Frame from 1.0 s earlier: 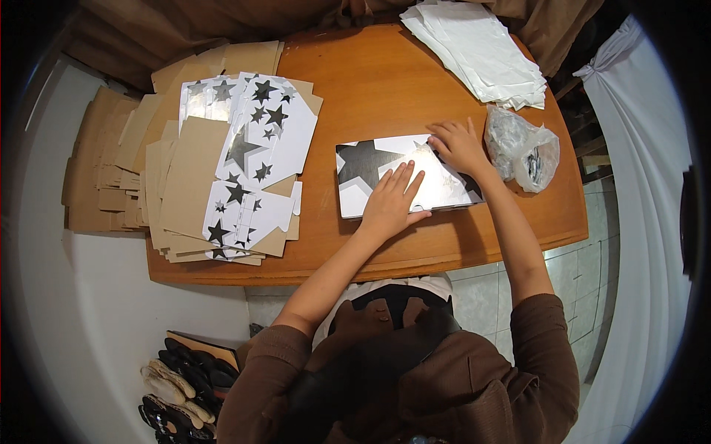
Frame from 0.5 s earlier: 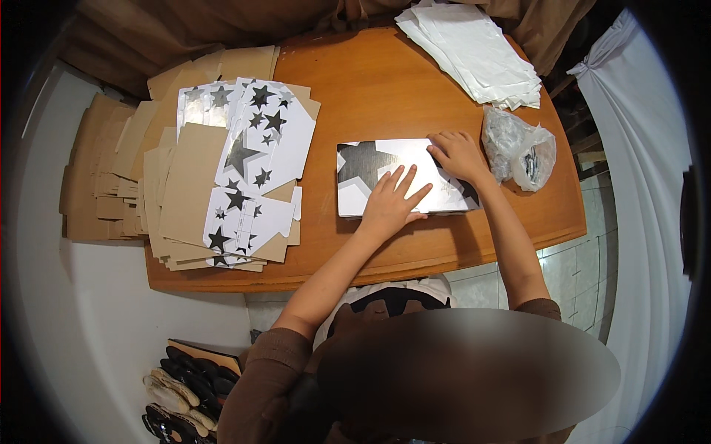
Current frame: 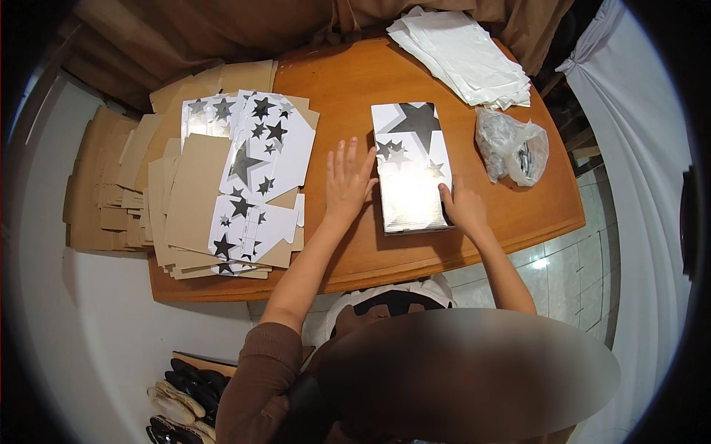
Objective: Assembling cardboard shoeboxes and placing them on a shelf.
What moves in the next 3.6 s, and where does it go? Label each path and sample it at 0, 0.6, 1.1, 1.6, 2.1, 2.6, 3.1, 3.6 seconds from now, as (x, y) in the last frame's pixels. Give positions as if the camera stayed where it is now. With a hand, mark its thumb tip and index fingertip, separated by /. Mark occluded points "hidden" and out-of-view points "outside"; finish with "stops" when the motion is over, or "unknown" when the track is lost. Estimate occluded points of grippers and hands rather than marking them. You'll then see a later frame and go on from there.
white shoebox with black stars: (412, 168) (421, 158) (419, 141) (387, 231) outside hidden hidden hidden
left hand: (376, 181)/(376, 149) (399, 227)/(377, 168) (403, 204)/(423, 172) (419, 279)/(425, 260) (367, 430)/outside unknown
right hand: (443, 187)/(454, 188) (455, 180)/(455, 154) (439, 207)/(432, 176) (444, 247)/(430, 249) (363, 404)/outside unknown

